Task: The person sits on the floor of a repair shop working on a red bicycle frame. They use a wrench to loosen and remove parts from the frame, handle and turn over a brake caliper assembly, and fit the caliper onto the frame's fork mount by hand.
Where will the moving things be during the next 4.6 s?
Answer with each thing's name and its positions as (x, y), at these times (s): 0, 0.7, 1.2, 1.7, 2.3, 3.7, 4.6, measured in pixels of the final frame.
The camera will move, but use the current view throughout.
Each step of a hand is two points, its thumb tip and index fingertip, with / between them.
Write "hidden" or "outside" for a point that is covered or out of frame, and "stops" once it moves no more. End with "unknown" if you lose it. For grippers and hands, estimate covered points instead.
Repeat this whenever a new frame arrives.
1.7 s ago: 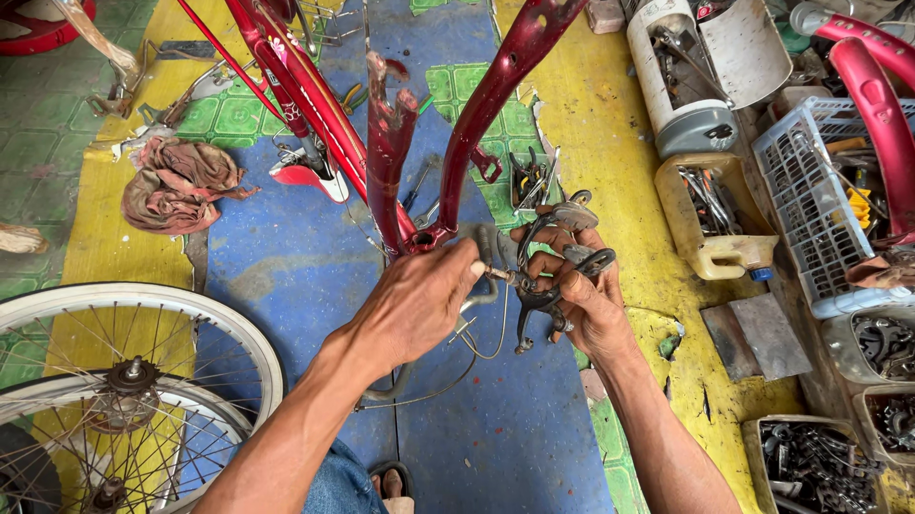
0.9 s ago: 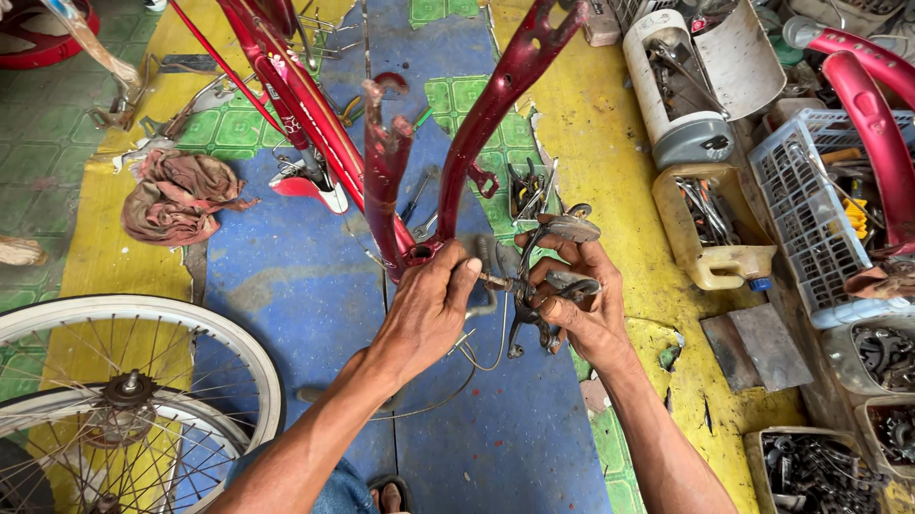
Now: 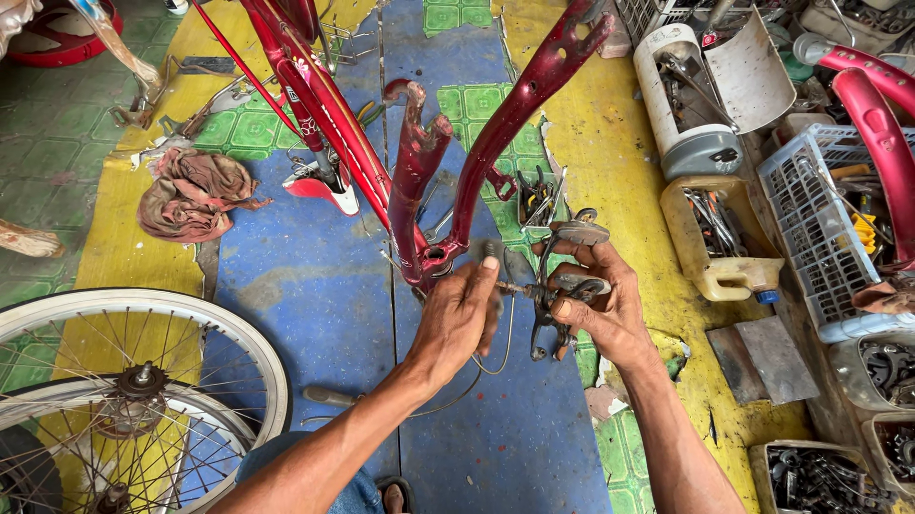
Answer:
black brake caliper: (555, 287) (557, 284) (561, 285) (558, 284) (551, 285) (515, 275) (512, 286)
red bicycle frame with fork: (402, 194) (402, 194) (402, 194) (402, 194) (402, 194) (396, 206) (398, 220)
left hand: (492, 263)/(491, 302) (493, 260)/(486, 298) (480, 265)/(482, 285) (495, 290)/(508, 293) (504, 288)/(509, 297) (390, 230)/(398, 230) (437, 245)/(445, 249)
right hand: (554, 311)/(558, 232) (552, 309)/(557, 232) (558, 309)/(560, 234) (548, 304)/(556, 232) (536, 305)/(548, 242) (504, 292)/(516, 243) (499, 311)/(531, 245)

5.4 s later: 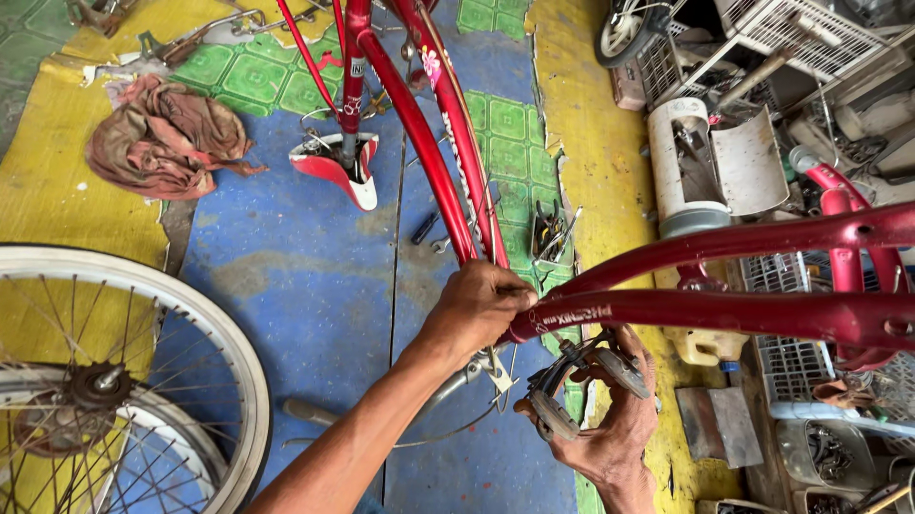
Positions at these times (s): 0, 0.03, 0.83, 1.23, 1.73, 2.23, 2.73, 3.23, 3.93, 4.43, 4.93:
black brake caliper: (575, 380) (576, 376) (598, 383) (622, 424) (636, 435) (605, 409) (592, 401) (591, 400) (587, 395) (577, 374) (582, 361)
red bicycle frame with fork: (493, 257) (493, 255) (502, 263) (501, 269) (530, 311) (522, 315) stops
right hand: (526, 401)/(605, 348) (523, 400)/(610, 344) (598, 389)/(636, 339) (696, 484)/(649, 358) (715, 487)/(629, 353) (599, 479)/(625, 337) (533, 440)/(616, 341) (532, 433)/(630, 348) (527, 427)/(617, 347) (515, 398)/(601, 341) (530, 378)/(602, 321)

